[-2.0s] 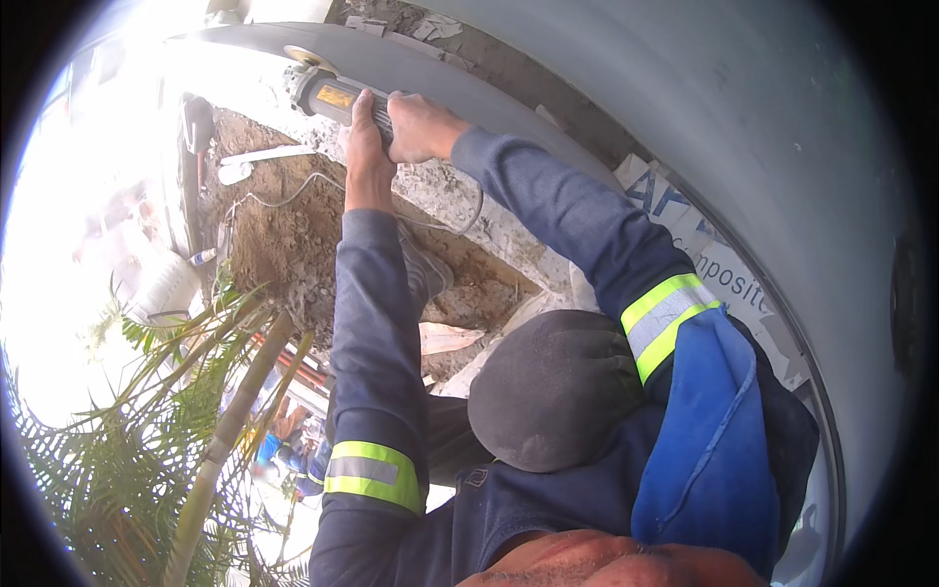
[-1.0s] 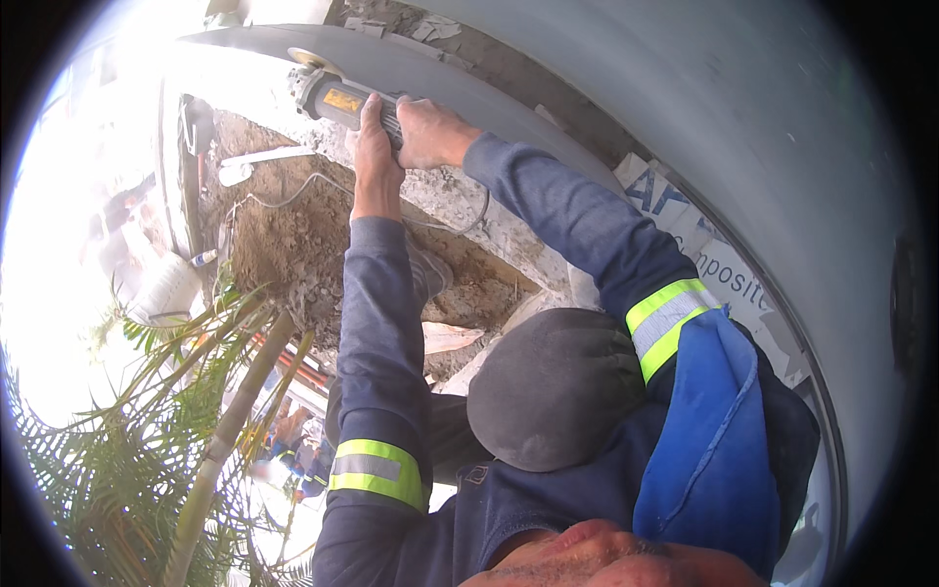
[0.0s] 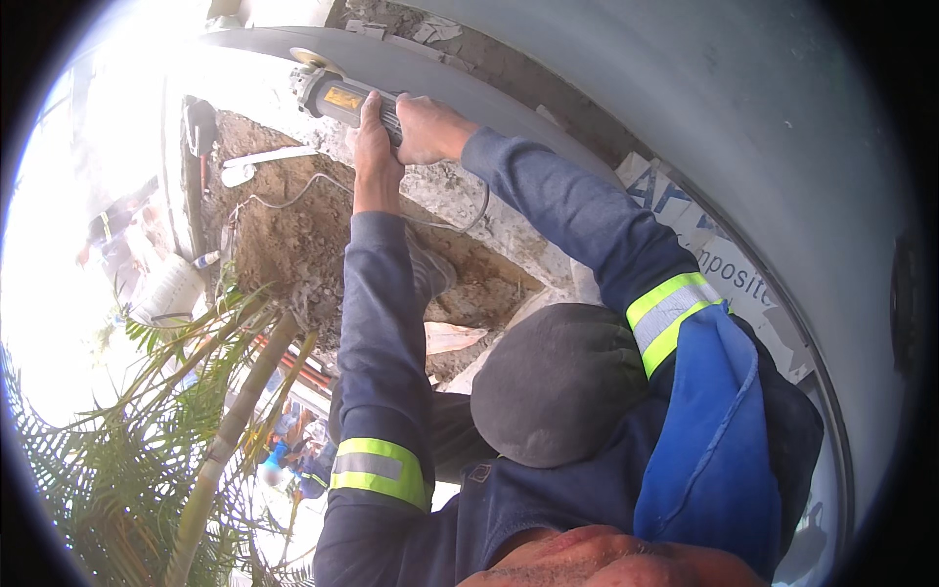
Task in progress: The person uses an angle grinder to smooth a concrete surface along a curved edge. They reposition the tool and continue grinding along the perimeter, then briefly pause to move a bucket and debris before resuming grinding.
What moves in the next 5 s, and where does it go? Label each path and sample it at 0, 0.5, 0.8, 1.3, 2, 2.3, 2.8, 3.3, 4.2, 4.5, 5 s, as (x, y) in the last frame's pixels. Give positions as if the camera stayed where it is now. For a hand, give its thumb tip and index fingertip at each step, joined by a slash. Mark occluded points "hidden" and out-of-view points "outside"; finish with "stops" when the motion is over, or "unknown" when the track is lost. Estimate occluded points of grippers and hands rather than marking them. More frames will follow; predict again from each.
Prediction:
left hand: (370, 94)/(381, 94) (368, 94)/(380, 92) (359, 91)/(373, 91) (378, 101)/(387, 98) (360, 91)/(376, 89) (375, 101)/(387, 98) (375, 98)/(383, 97) (368, 94)/(382, 92) (367, 95)/(381, 95) (374, 97)/(387, 96) (387, 103)/(395, 103)
right hand: (410, 153)/(412, 121) (404, 152)/(406, 116) (395, 146)/(398, 116) (419, 159)/(420, 125) (397, 148)/(401, 119) (416, 160)/(417, 124) (410, 155)/(412, 120) (405, 152)/(408, 121) (404, 154)/(406, 123) (414, 158)/(415, 125) (427, 163)/(427, 128)

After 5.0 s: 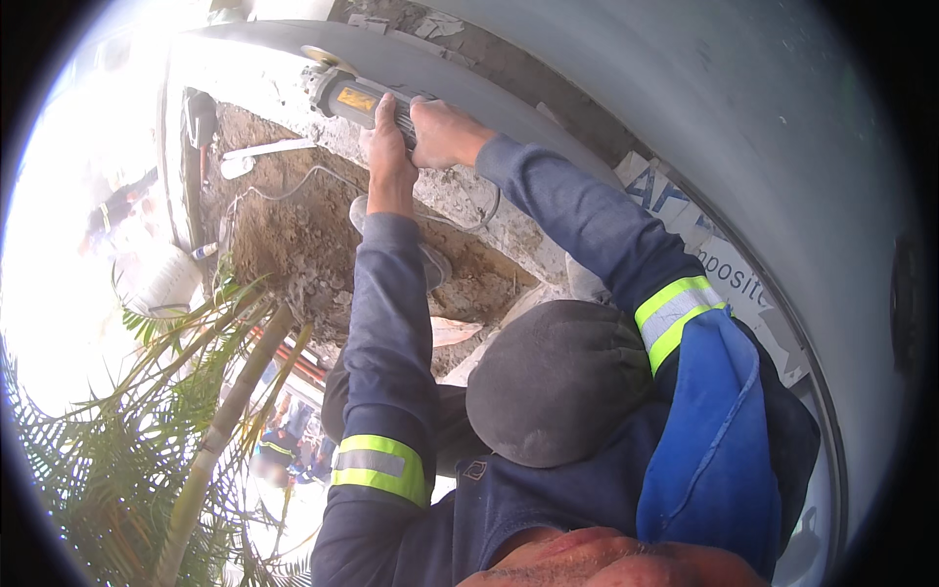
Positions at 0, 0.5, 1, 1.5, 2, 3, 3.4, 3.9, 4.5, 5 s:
left hand: (386, 96)/(394, 96) (367, 88)/(382, 88) (397, 99)/(402, 99) (374, 92)/(387, 92) (392, 99)/(400, 100) (376, 95)/(387, 96) (400, 101)/(404, 100) (383, 94)/(392, 96) (399, 101)/(403, 103) (397, 98)/(402, 101)
right hand: (424, 156)/(425, 121) (404, 145)/(408, 116) (433, 160)/(435, 126) (409, 148)/(414, 118) (428, 160)/(429, 125) (411, 154)/(415, 123) (436, 162)/(441, 129) (418, 154)/(422, 120) (435, 163)/(437, 128) (432, 159)/(436, 126)

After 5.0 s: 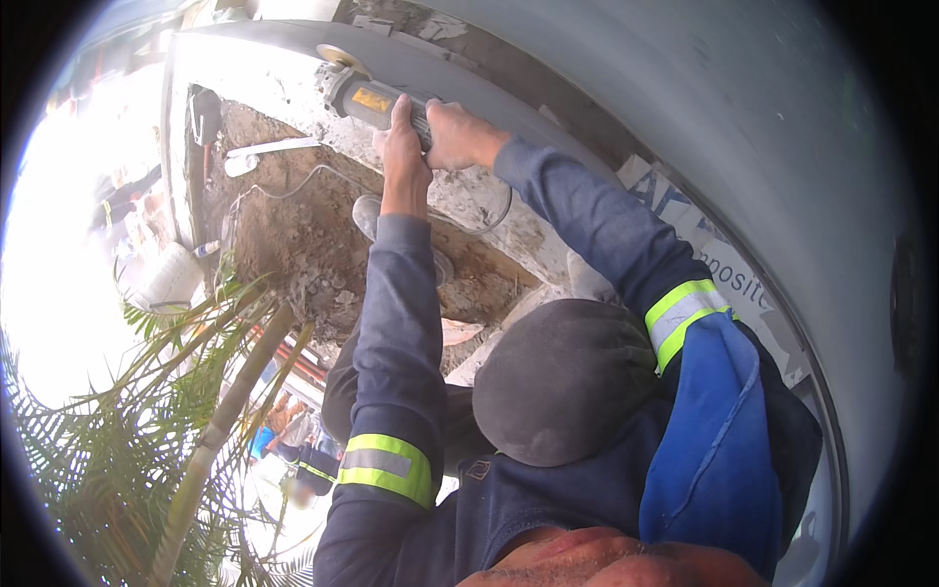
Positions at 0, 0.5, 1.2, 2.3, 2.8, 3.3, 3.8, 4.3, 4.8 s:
right hand: (435, 159)/(439, 127) (415, 152)/(420, 119) (443, 162)/(446, 126) (446, 166)/(447, 132) (423, 158)/(427, 125) (455, 174)/(456, 139) (439, 167)/(442, 130) (419, 159)/(424, 134) (452, 175)/(453, 138)

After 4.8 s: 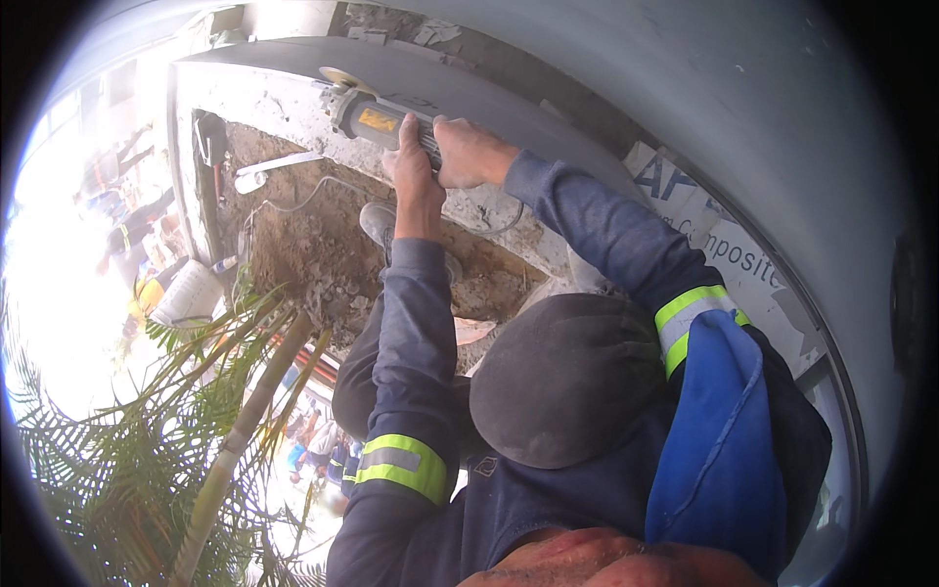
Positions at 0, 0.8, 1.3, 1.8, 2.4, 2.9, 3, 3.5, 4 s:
grey angle grinder with yellow label: (380, 122) (362, 112) (380, 118) (370, 116) (361, 113) (385, 122) (382, 121) (370, 114) (375, 117)
left hand: (408, 117)/(414, 117) (385, 104)/(398, 107) (402, 119)/(418, 108) (390, 114)/(413, 105) (379, 109)/(401, 102) (407, 120)/(424, 110) (403, 121)/(422, 110) (389, 111)/(409, 103) (397, 114)/(413, 107)
right hand: (450, 176)/(449, 141) (419, 164)/(426, 135) (446, 173)/(447, 135) (437, 170)/(437, 136) (422, 163)/(426, 138) (456, 178)/(454, 139) (452, 178)/(450, 138) (434, 166)/(436, 139) (441, 172)/(442, 144)

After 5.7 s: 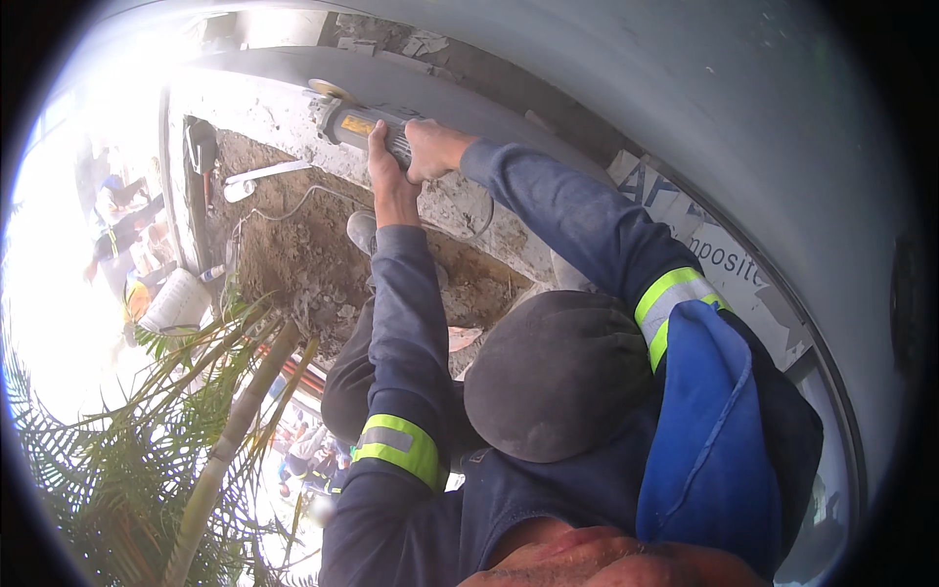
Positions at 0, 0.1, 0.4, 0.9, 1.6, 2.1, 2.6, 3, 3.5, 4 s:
grey angle grinder with yellow label: (361, 126) (361, 126) (381, 132) (373, 128) (375, 126) (384, 129) (369, 126) (369, 126) (383, 131) (366, 125)
left hand: (379, 123)/(396, 117) (379, 122)/(397, 116) (401, 132)/(417, 126) (392, 126)/(409, 120) (395, 126)/(410, 120) (402, 129)/(420, 122) (390, 125)/(405, 117) (389, 122)/(405, 117) (402, 131)/(421, 123) (387, 122)/(403, 116)
right hand: (420, 180)/(423, 152) (419, 178)/(422, 150) (442, 186)/(445, 151) (434, 182)/(435, 146) (437, 183)/(438, 151) (445, 184)/(447, 149) (430, 181)/(433, 145) (429, 181)/(434, 145) (447, 186)/(448, 149) (427, 176)/(430, 143)

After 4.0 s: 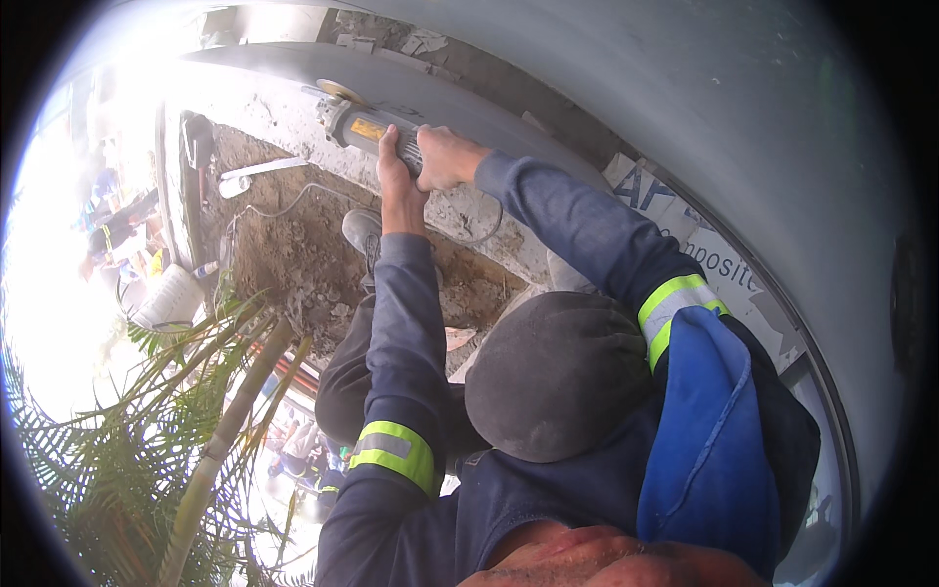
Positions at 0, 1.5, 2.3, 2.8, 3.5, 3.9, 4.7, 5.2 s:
grey angle grinder with yellow label: (370, 131) (386, 134) (381, 136) (392, 140) (383, 137) (398, 140) (386, 138) (411, 151)
left hand: (391, 128)/(407, 123) (407, 135)/(423, 131) (402, 134)/(418, 132) (413, 141)/(428, 136) (401, 136)/(419, 131) (418, 141)/(432, 138) (406, 136)/(421, 134) (432, 151)/(447, 148)
right hand: (429, 184)/(433, 151) (446, 194)/(451, 154) (441, 191)/(444, 157) (453, 199)/(457, 163) (442, 191)/(445, 158) (458, 201)/(461, 162) (446, 194)/(450, 160) (472, 211)/(475, 170)

